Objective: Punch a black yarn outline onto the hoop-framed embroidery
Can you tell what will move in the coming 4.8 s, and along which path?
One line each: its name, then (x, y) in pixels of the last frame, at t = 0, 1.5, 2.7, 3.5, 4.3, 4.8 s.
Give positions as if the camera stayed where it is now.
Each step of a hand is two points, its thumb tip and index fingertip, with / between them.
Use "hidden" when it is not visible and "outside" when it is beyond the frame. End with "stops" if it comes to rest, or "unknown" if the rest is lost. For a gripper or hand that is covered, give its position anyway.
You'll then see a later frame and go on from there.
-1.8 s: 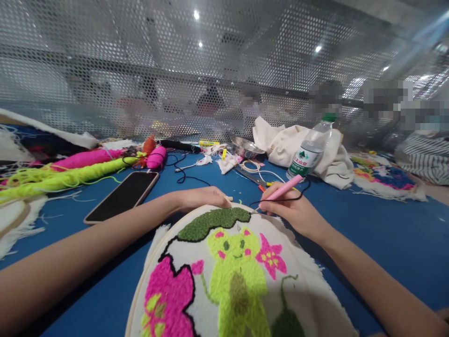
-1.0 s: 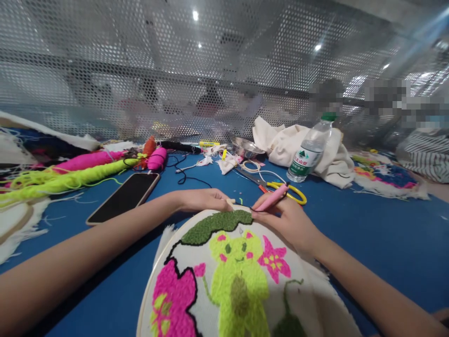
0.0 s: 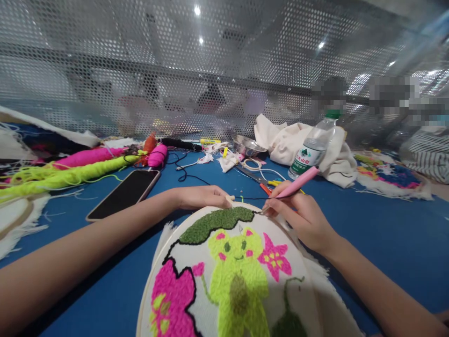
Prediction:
pink punch needle: (295, 185) (281, 206) (297, 187) (292, 189) (296, 188) (283, 203)
left hand: (233, 208)/(226, 216) (229, 203)/(225, 210) (239, 211)/(237, 212) stops
right hand: (269, 199)/(267, 207) (260, 216)/(261, 217) (272, 197)/(270, 209) (268, 201)/(269, 211) (272, 202)/(273, 214) (263, 212)/(273, 218)

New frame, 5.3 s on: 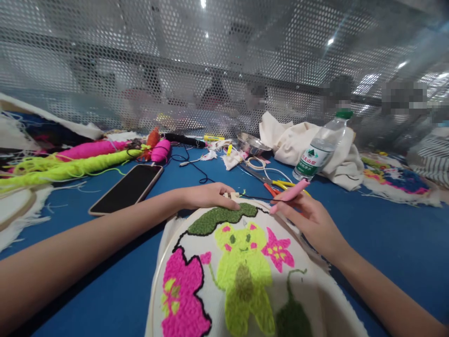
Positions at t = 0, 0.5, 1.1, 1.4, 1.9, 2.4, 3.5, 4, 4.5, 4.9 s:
pink punch needle: (290, 195) (305, 197) (315, 198) (312, 199) (291, 201) (311, 197) (294, 202) (315, 197) (314, 197) (290, 201)
right hand: (277, 202)/(276, 205) (291, 200)/(292, 201) (297, 201)/(300, 201) (294, 200)/(297, 201) (278, 207)/(278, 210) (296, 203)/(290, 206) (282, 210)/(278, 213) (299, 204)/(294, 207) (298, 204)/(291, 207) (279, 209)/(279, 214)

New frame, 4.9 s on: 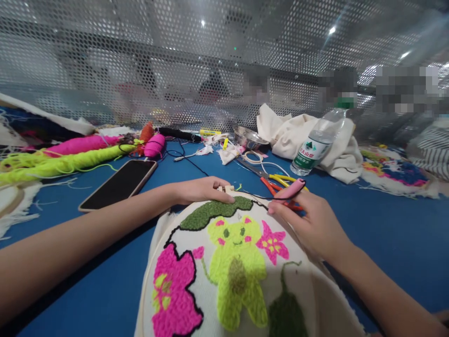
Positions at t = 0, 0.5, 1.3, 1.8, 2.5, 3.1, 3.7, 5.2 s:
embroidery hoop with stitched fabric: (229, 269) (231, 269) (229, 268) (230, 268) (231, 268) (235, 272) (216, 273) (211, 277)
pink punch needle: (287, 195) (323, 187) (284, 199) (315, 187) (284, 196) (283, 186) (240, 179) (275, 184)
right hand: (275, 203)/(275, 208) (297, 194)/(292, 201) (272, 207)/(277, 209) (292, 195)/(290, 205) (273, 204)/(278, 214) (273, 199)/(276, 209) (239, 194)/(243, 199) (253, 195)/(252, 204)

